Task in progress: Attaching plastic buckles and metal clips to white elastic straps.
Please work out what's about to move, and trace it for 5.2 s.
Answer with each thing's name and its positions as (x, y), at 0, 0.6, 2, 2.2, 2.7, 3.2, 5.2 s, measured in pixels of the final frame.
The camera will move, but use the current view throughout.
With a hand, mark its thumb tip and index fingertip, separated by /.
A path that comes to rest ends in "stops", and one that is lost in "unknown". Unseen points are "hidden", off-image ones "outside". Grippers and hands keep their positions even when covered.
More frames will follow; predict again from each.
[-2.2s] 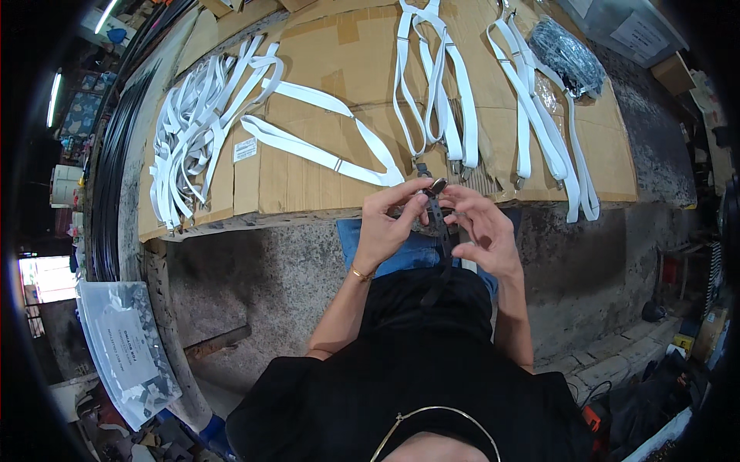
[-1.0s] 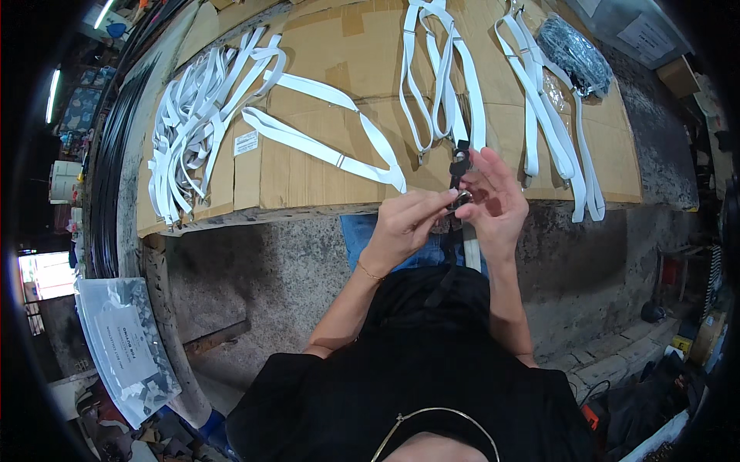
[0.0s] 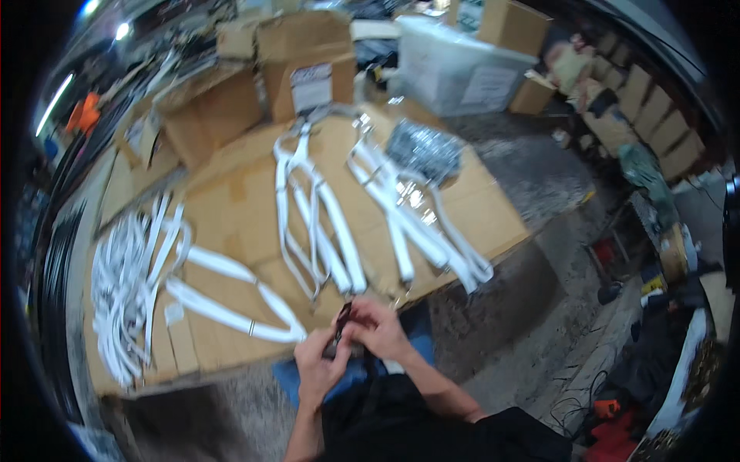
white elastic suspenders: (252, 312) (255, 312) (272, 324) (270, 326) (270, 320) (267, 328) (273, 329)
black plastic hanger tab: (341, 323) (347, 330) (348, 334) (350, 334) (355, 334) (367, 335) (361, 317)
left hand: (347, 337)/(338, 332) (350, 336)/(343, 331) (341, 340)/(350, 331) (341, 342)/(351, 331) (343, 340)/(354, 334) (354, 344)/(360, 352) (356, 327)/(359, 315)
right hand: (347, 328)/(342, 315) (350, 339)/(347, 323) (344, 342)/(338, 333) (341, 344)/(337, 335) (346, 340)/(344, 332) (356, 341)/(360, 333) (360, 320)/(362, 310)

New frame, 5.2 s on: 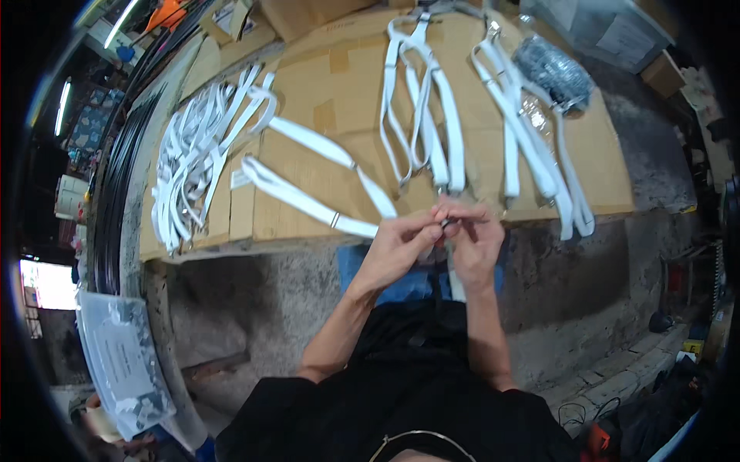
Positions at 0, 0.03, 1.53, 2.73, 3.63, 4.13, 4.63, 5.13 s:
white elastic suspenders: (341, 210) (339, 211) (196, 63) (428, 86) (449, 52) (409, 103) stops
black plastic hanger tab: (447, 222) (447, 222) hidden hidden outside (401, 10) hidden hidden
left hand: (438, 232)/(445, 220) (438, 231)/(444, 218) (285, 118)/(266, 111) (443, 234)/(396, 204) (458, 197)/(436, 169) (316, 257)/(310, 249) (390, 240)/(388, 233) (212, 215)/(200, 216)

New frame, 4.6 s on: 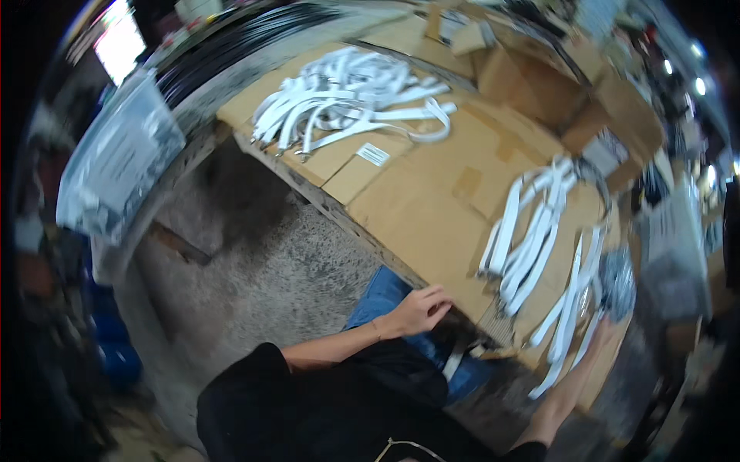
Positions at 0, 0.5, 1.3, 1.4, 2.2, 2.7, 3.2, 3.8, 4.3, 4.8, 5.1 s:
white elastic suspenders: hidden (329, 124) (327, 130) (333, 140) (433, 217) (479, 293) (434, 251) (438, 260) stops
black plastic hanger tab: hidden hidden (591, 332) (574, 344) (496, 366) (478, 363) (471, 339) (478, 330) (481, 320) stops
left hand: (445, 308)/(449, 303) (323, 160)/(313, 150) (309, 175)/(304, 172) (306, 185)/(304, 181) (389, 213)/(399, 219) (480, 280)/(487, 271) (474, 291)/(474, 296) (485, 326)/(499, 314) (479, 315)/(488, 318) (485, 326)/(488, 318) (481, 335)/(486, 329)
right hand: (603, 313)/(599, 317) (609, 301)/(609, 307) (588, 347)/(589, 345) (574, 352)/(576, 348) (515, 357)/(510, 355) (495, 358)/(494, 342) (473, 342)/(479, 324) (472, 334)/(478, 328) (483, 332)/(490, 333) (495, 332)/(499, 339) (508, 335)/(502, 336)

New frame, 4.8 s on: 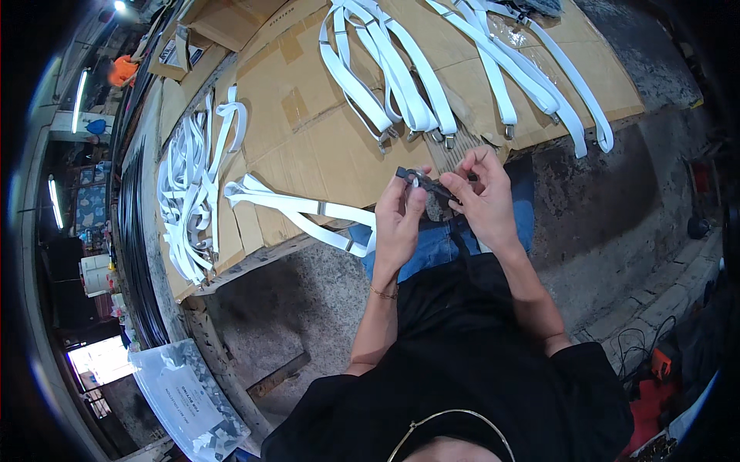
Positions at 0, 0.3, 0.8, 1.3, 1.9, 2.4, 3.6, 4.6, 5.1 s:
black plastic hanger tab: (428, 185) (417, 187) (405, 180) (401, 183) (411, 183) (430, 182) (473, 188) (469, 207) (468, 191)
left hand: (421, 187)/(427, 167) (433, 195)/(439, 178) (402, 188)/(424, 197) (397, 193)/(421, 205) (399, 191)/(439, 212) (422, 200)/(452, 202) (452, 204)/(442, 180) (446, 217)/(439, 198) (454, 221)/(443, 199)
right hand: (445, 174)/(462, 171) (456, 162)/(456, 168) (443, 241)/(450, 221) (424, 260)/(410, 159) (414, 252)/(421, 146) (448, 224)/(442, 136) (466, 192)/(471, 177) (453, 213)/(466, 197) (461, 226)/(472, 174)

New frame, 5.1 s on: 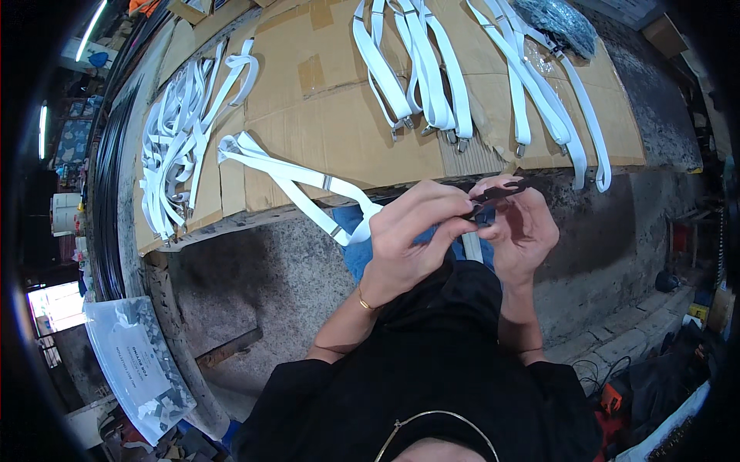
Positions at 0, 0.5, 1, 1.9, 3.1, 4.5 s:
white elastic suspenders: (310, 187) (309, 189) (309, 190) (310, 191) (314, 190) (294, 20)
black plastic hanger tab: (491, 196) (479, 207) (494, 214) (493, 211) (503, 194) hidden
left hand: (469, 222)/(467, 198) (468, 224)/(462, 204) (466, 214)/(464, 196) (474, 223)/(479, 202) (469, 211)/(481, 195) (346, 192)/(351, 171)
right hand: (478, 228)/(499, 182) (471, 214)/(483, 195) (473, 209)/(485, 200) (482, 219)/(488, 201) (502, 205)/(488, 185) unknown

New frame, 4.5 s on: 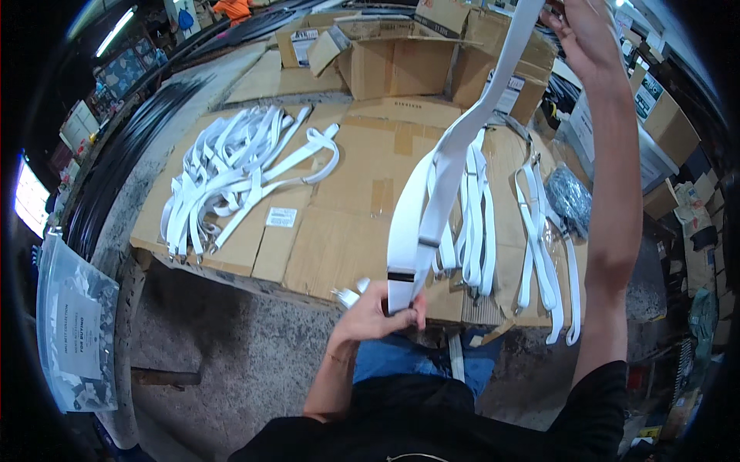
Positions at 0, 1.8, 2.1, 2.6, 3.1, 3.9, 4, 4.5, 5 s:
white elastic suspenders: (439, 179) (455, 206) stops
black plastic hanger tab: (548, 9) (475, 114) hidden hidden hidden hidden hidden hidden hidden
white elastic suspenders: (283, 176) (283, 176) (283, 176) (282, 178) (291, 186) (341, 216) (337, 221) (335, 237) (339, 240)
black plastic hanger tab: hidden hidden hidden (569, 235) (566, 231) (476, 299) (451, 301) (445, 313) (426, 299)
left hand: (413, 318)/(424, 305) (417, 316)/(416, 309) (365, 288)/(364, 285) (223, 254)/(215, 248) (242, 222)/(239, 216) (385, 265)/(407, 254) (388, 273)/(410, 259) (427, 303)/(431, 278) (418, 300)/(440, 293)
right hand: outside (538, 167)/(536, 170) (527, 225)/(536, 215) (567, 241)/(569, 242) (566, 239)/(567, 241) (502, 315)/(498, 308) (478, 317)/(473, 312) (470, 324)/(463, 319) (446, 321)/(453, 321)

